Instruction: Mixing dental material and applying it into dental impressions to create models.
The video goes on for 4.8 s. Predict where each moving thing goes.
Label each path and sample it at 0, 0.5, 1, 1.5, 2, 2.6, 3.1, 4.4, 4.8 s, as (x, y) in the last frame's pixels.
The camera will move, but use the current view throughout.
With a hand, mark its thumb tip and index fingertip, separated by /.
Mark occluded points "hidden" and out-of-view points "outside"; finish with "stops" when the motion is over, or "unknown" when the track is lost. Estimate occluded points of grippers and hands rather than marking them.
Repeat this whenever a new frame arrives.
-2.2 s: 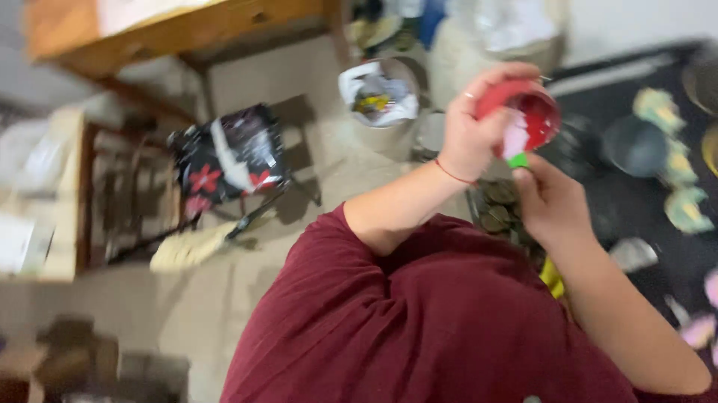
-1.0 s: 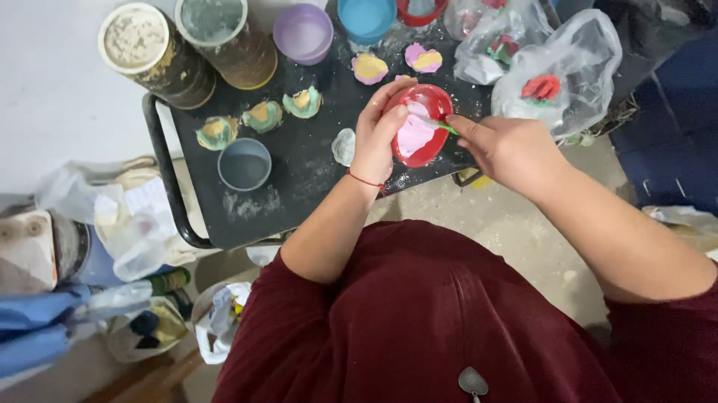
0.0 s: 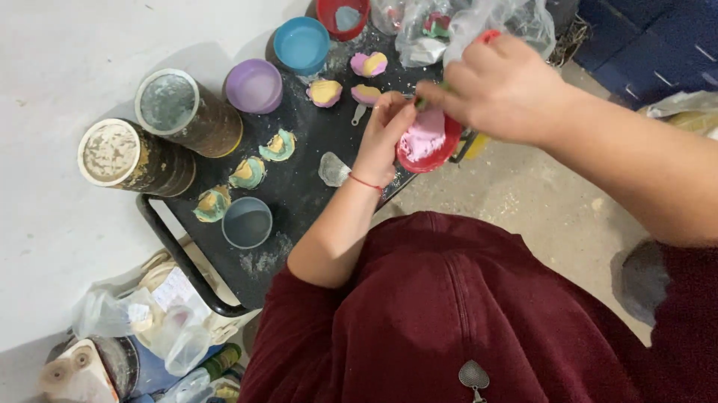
red mixing bowl: (429, 137) (394, 105) (429, 110) (425, 102) (426, 108) (461, 115) (442, 115) (441, 88) (429, 85)
green spatula: (431, 96) (413, 145) (463, 106) (483, 109) (503, 97) (479, 69) (470, 93) (450, 98) (464, 70)
left hand: (411, 111)/(406, 105) (360, 115)/(356, 80) (393, 85)/(415, 78) (394, 82)/(419, 77) (402, 87)/(416, 70) (429, 123)/(437, 90) (427, 103)/(431, 75) (431, 66)/(429, 44) (427, 76)/(418, 46)
right hand: (429, 89)/(432, 87) (420, 154)/(409, 154) (495, 104)/(469, 105) (506, 117)/(508, 124) (524, 105)/(516, 88) (488, 59)/(479, 62) (512, 96)/(489, 79) (474, 100)/(471, 91) (481, 84)/(474, 59)

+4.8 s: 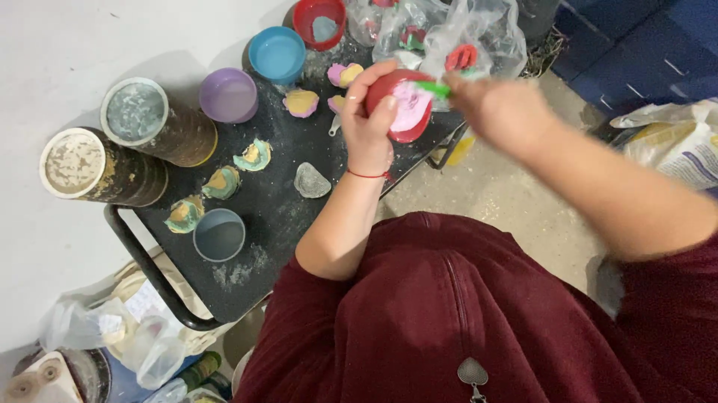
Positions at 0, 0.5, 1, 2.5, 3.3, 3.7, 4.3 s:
red mixing bowl: (401, 106) (391, 115) (399, 144) (391, 149) stops
green spatula: (438, 90) (413, 164) (455, 131) (388, 123) (412, 120) (392, 128) (398, 130)
perforated metal impression tray: (312, 181) (312, 181) (312, 181) (354, 131) (365, 154) (348, 134) (353, 142)
left hand: (397, 98)/(389, 67) (350, 120)/(368, 84) (368, 140)/(372, 126) (385, 163)/(338, 102) (396, 198)/(346, 115) (383, 157)/(323, 109) (385, 173)/(336, 114)
right hand: (453, 104)/(447, 79) (422, 169)/(409, 175) (460, 135)/(449, 139) (408, 141)/(396, 117) (429, 121)/(420, 115) (429, 147)/(413, 126) (444, 110)/(408, 120)

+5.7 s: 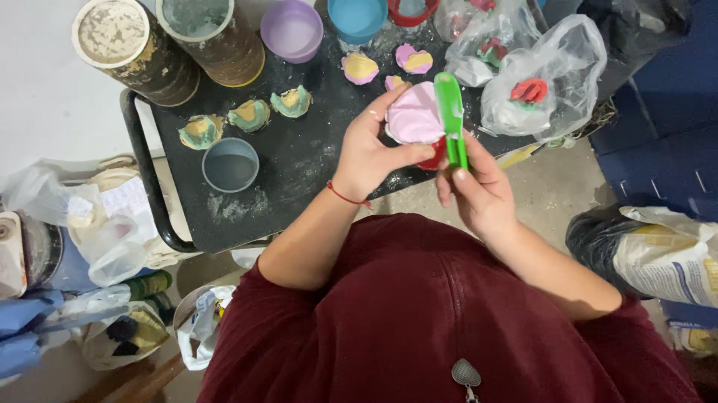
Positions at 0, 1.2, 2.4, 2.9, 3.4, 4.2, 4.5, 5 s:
green spatula: (453, 123) (438, 151) stops
perforated metal impression tray: (415, 115) (296, 189) (294, 215) (280, 236) (255, 213) (407, 198) (414, 207) (417, 193)
blue dental model: hidden (407, 2) outside outside (577, 58) (564, 245) (515, 246) (451, 213)
left hand: (434, 161)/(407, 90) (322, 216)/(278, 167) (326, 237)/(270, 195) (312, 257)/(256, 216) (277, 247)/(240, 187) (417, 238)/(410, 167) (431, 251)/(414, 169) (425, 233)/(437, 158)
right hand: (457, 174)/(460, 131) outside outside outside (586, 58)/(574, 40) (560, 259)/(580, 239) (505, 257)/(526, 242) (440, 247)/(468, 200)

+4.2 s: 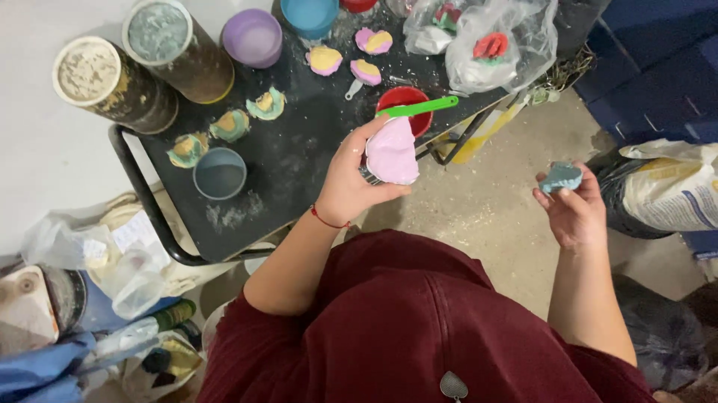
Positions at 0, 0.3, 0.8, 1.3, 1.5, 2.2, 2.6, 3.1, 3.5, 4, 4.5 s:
perforated metal impression tray: (390, 152) (398, 159) (396, 142) (387, 126) (390, 123) (436, 85) (429, 90) (434, 95) (438, 95) (431, 45) (428, 47)
blue dental model: (561, 178) (517, 196) (429, 149) (401, 125) (404, 122) (451, 103) (428, 114) (431, 121) (434, 119) (426, 75) (431, 75)
left hand: (408, 190)/(386, 121) (423, 198)/(390, 121) (413, 181)/(406, 101) (394, 163)/(396, 86) (399, 159)/(399, 85) (439, 123)/(435, 54) (434, 110)/(425, 65) (450, 121)/(434, 69) (449, 98)/(440, 70) (443, 91)/(399, 30) (434, 71)/(416, 37)
right hand: (560, 192)/(575, 168) (509, 208)/(527, 189) (426, 183)/(441, 130) (398, 157)/(410, 108) (399, 152)/(412, 105) (428, 125)/(476, 84) (443, 125)/(511, 105) (454, 127)/(559, 31) (463, 118)/(560, 24) (445, 159)/(582, 71) (406, 182)/(513, 99)

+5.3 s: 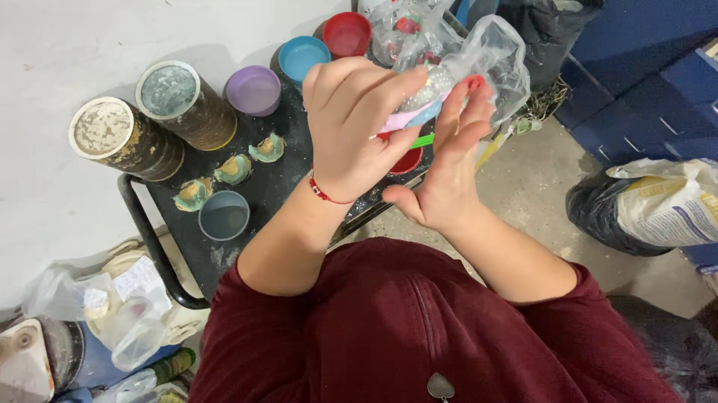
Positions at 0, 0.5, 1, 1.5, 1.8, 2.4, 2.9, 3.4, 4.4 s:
perforated metal impression tray: (424, 92) (410, 97) (416, 103) (429, 100) (420, 93) (417, 105) (410, 102) (423, 109) (426, 117)
blue dental model: (425, 114) (430, 113) (438, 119) (460, 112) (449, 106) hidden hidden hidden hidden
left hand: (405, 110)/(420, 78) (418, 122)/(415, 74) (413, 110)/(419, 89) (430, 120)/(421, 90) (431, 116)/(408, 83) (418, 124)/(403, 97) (410, 118)/(392, 95) (429, 129)/(402, 106) (418, 120)/(443, 103)
right hand: (393, 199)/(481, 122) (408, 222)/(426, 188) (423, 171)/(404, 198) (416, 182)/(430, 181) (416, 205)/(443, 168) (423, 188)/(461, 200) (417, 213)/(438, 147) (407, 227)/(502, 135) (445, 149)/(532, 54)

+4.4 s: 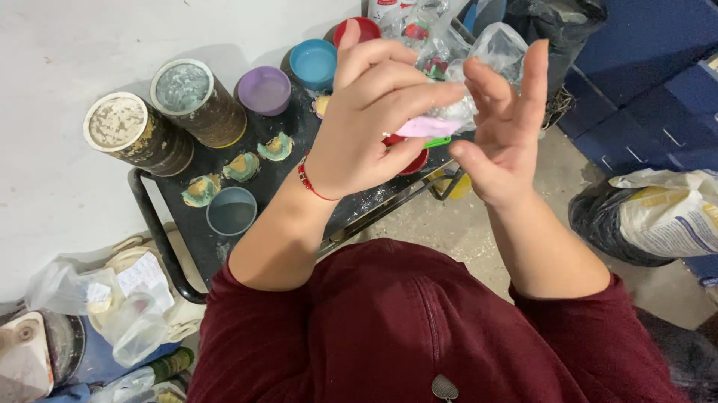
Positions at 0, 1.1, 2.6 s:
perforated metal impression tray: (438, 112) (421, 78) (433, 93)
left hand: (429, 115)/(455, 97) (425, 100)/(403, 61) (393, 89)/(422, 91)
right hand: (453, 145)/(540, 55) (523, 84)/(440, 68) (588, 83)/outside

